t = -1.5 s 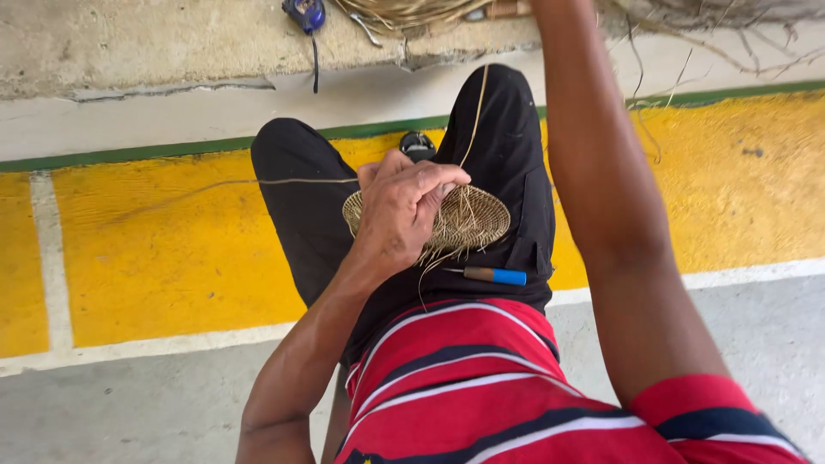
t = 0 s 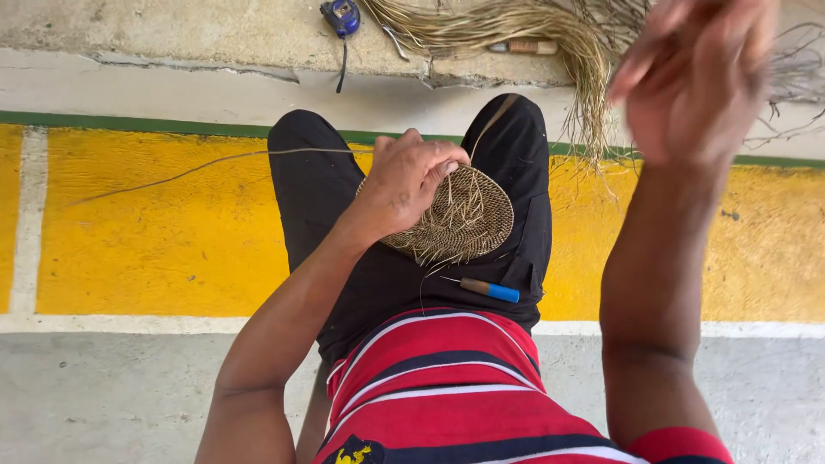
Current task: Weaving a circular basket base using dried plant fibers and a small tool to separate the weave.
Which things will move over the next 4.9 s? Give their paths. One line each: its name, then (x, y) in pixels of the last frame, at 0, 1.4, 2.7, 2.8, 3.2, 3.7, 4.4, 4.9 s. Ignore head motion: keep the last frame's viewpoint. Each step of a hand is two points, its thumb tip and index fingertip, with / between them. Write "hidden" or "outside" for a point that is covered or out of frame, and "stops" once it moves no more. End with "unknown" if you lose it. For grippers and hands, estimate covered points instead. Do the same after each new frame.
long pale weaving fiber strand: (494, 120) (499, 180) (579, 218) (495, 129) (523, 243) (525, 242) (495, 186) (495, 158)
left hand: (455, 169)/(467, 164) (454, 171)/(464, 162) (459, 199)/(482, 188) (457, 201)/(485, 189) (455, 191)/(477, 177) (456, 205)/(484, 191) (462, 195)/(484, 187) (461, 193)/(482, 186)
right hand: (701, 17)/(636, 56) (503, 190)/(513, 186) (505, 128)/(489, 131) (546, 67)/(531, 71) (492, 169)/(492, 154) (500, 173)/(493, 166) (500, 151)/(496, 142) unknown

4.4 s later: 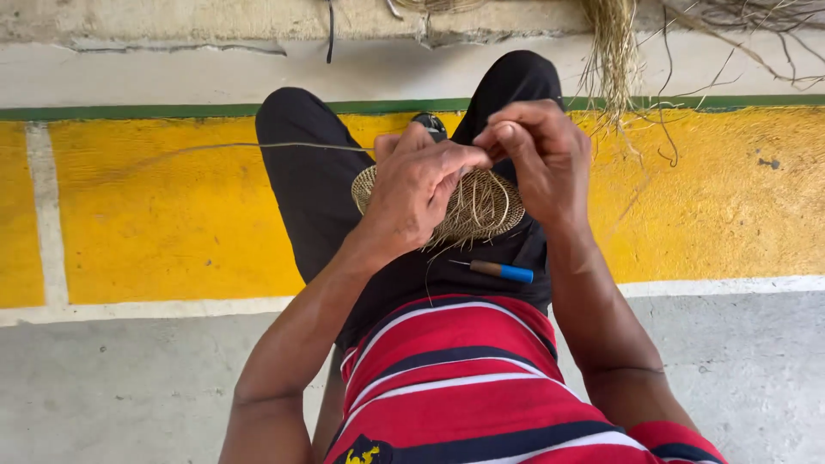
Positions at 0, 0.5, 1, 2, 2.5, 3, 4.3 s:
long pale weaving fiber strand: (496, 161) (494, 130) (492, 97) (504, 155) (511, 166) (507, 176) (486, 87)
left hand: (461, 174)/(483, 165) (459, 172)/(482, 163) (457, 144)/(464, 143) (445, 136)/(460, 131) (438, 151)/(464, 129) (445, 151)/(464, 130) (446, 181)/(460, 166)

